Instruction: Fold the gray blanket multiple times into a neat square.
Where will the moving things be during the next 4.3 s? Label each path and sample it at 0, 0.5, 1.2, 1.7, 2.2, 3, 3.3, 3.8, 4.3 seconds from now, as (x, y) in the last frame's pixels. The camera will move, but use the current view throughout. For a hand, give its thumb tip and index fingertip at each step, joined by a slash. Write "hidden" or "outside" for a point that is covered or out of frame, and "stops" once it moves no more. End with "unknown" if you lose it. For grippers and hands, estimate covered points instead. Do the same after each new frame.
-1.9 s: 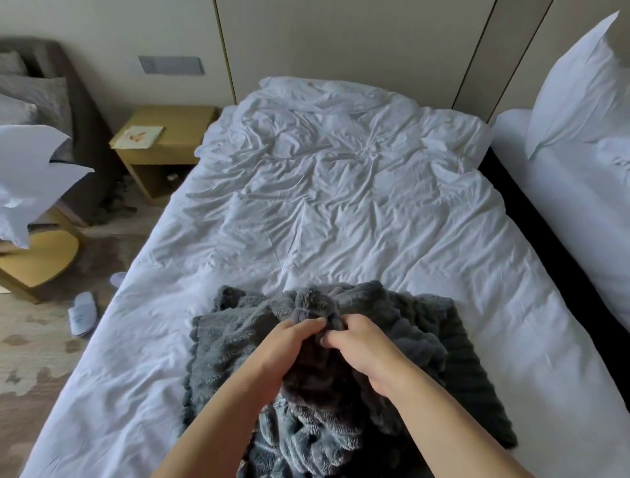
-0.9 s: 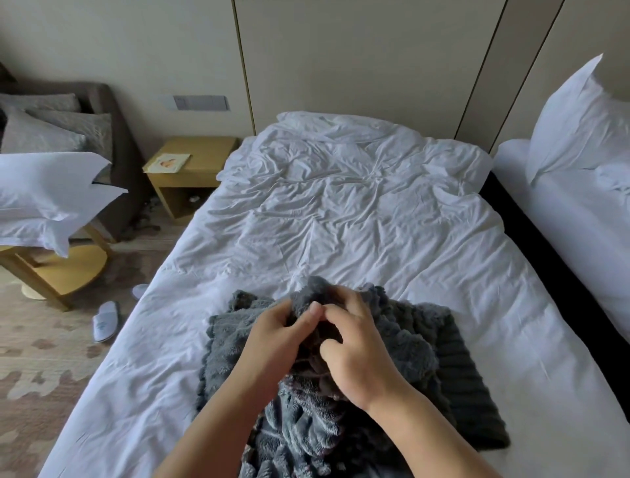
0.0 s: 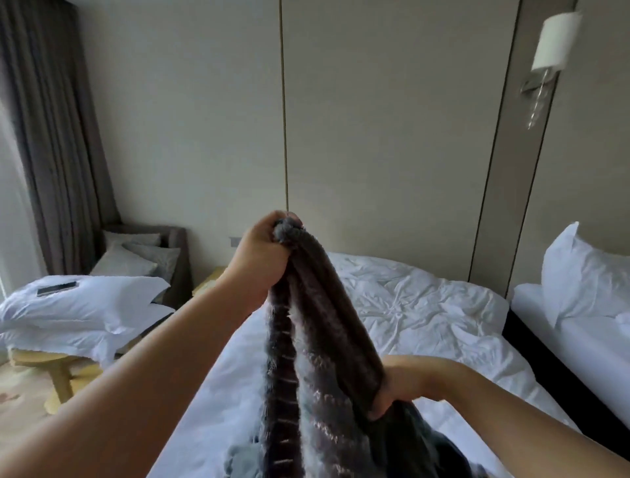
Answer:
gray ribbed fleece blanket: (330, 394) (325, 213) (332, 200) (366, 228) (400, 263) (423, 289) (430, 299) (394, 360) (388, 330)
left hand: (276, 259)/(304, 235) (213, 16)/(231, 11) (308, 12)/(312, 15) (217, 80)/(210, 91) (463, 156)/(427, 153) (430, 179)/(421, 183) (444, 190)/(446, 192) (299, 265)/(271, 281) (232, 219)/(248, 214)
right hand: (371, 419)/(357, 401) (423, 116)/(426, 121) (467, 159)/(472, 173) outside (475, 115)/(472, 113) (518, 155)/(472, 117) (449, 210)/(415, 181) (580, 243)/(575, 237) (598, 239)/(612, 232)

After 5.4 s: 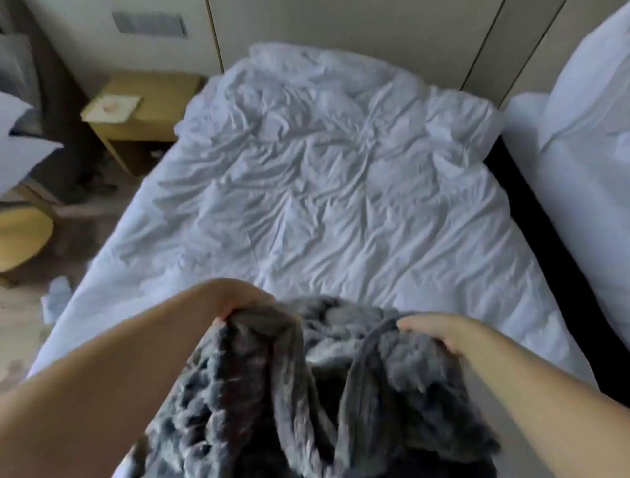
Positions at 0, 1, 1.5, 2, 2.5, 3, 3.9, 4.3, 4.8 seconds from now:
gray ribbed fleece blanket: (325, 399) (314, 227) (312, 231) (316, 233) (317, 273) (318, 303) outside outside hidden
left hand: (279, 320)/(274, 333) (239, 228)/(236, 232) unknown
right hand: (396, 329)/(400, 341) (377, 233)/(378, 239) (361, 278)/(363, 285) (382, 218)/(389, 218) (428, 384)/(444, 379) (431, 457)/(440, 457) outside outside unknown

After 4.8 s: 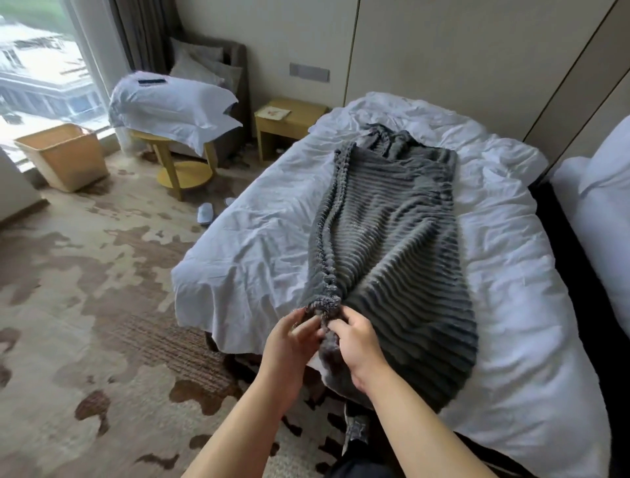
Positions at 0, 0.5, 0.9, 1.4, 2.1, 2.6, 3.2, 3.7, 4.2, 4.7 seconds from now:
gray ribbed fleece blanket: (394, 261) (395, 247) (390, 233) (393, 232) (404, 239) (399, 243) (391, 246) (398, 237) (402, 225) (382, 252)
left hand: (299, 314)/(315, 313) (296, 281)/(302, 276) (291, 275)/(304, 263) (312, 263)/(319, 259) (310, 284)/(328, 281) (315, 287)/(315, 306) (272, 305)/(279, 289) (339, 299)/(349, 301) (387, 300)/(389, 309) (368, 309)/(374, 318)
right hand: (327, 324)/(313, 316) (352, 293)/(339, 287) (347, 279)/(323, 260) (346, 296)/(316, 270) (356, 296)/(323, 268) (313, 273)/(311, 268) (358, 326)/(339, 318) (405, 320)/(415, 315) (427, 353)/(423, 345) (394, 364)/(395, 363)

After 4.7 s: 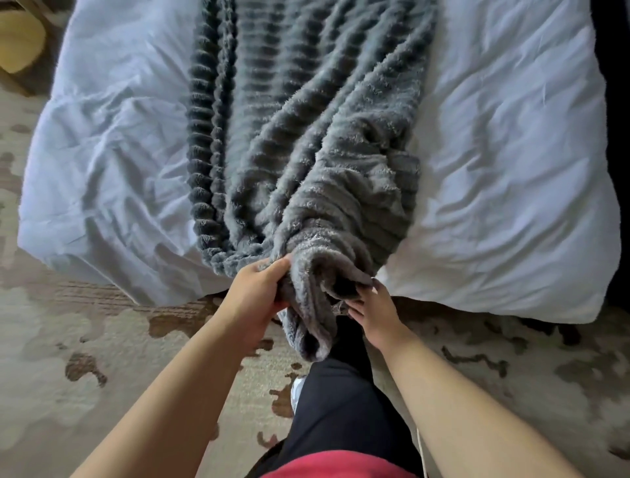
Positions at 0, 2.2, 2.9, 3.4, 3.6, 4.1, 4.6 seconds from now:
gray ribbed fleece blanket: (305, 128) outside (290, 252) (321, 181) (328, 109) (329, 93) (329, 93)
left hand: (292, 260)/(304, 272) outside unknown
right hand: (358, 290)/(361, 280) outside outside outside outside (472, 155)/(458, 157) (469, 286)/(458, 287)

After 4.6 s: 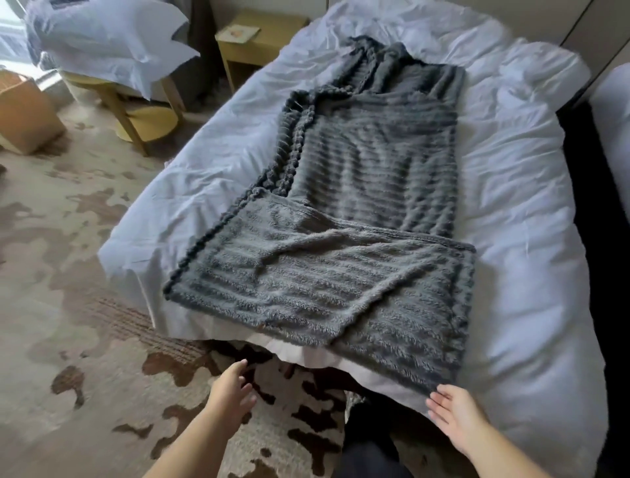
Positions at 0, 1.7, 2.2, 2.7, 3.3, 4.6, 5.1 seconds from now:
gray ribbed fleece blanket: (349, 207) (430, 5) (347, 257) (313, 322) (305, 375) (369, 184) (360, 200)
left hand: (247, 361)/(245, 366) outside unknown
right hand: (439, 388)/(432, 389) outside outside outside outside (457, 262)/(447, 274) (470, 307)/(461, 314)

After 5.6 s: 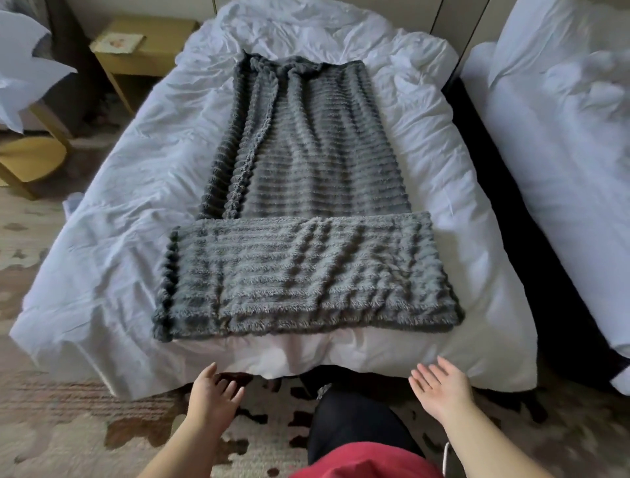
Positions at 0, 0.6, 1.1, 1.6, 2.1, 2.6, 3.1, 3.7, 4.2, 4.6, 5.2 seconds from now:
gray ribbed fleece blanket: (307, 202) (313, 205) (317, 108) (323, 74) (314, 258) (309, 263) (311, 200) (305, 179) (305, 179) (307, 183) (317, 74)
left hand: (217, 364)/(217, 369) (225, 299)/(230, 310) (215, 69)/(222, 60) (185, 50)/(192, 41) (189, 371)/(206, 357) (167, 382)/(179, 374) (191, 201)/(197, 207) (221, 245)/(219, 264) (216, 298)/(217, 315) (222, 238)/(235, 245) (192, 36)/(206, 36)
right hand: (436, 360)/(426, 365) (423, 303)/(412, 319) (479, 62)/(462, 59) (522, 71)/(506, 51) (477, 365)/(461, 350) (494, 373)/(476, 362) (460, 215)/(445, 216) (412, 238)/(407, 248) (419, 308)/(409, 318) (396, 254)/(385, 263) (440, 50)/(426, 49)

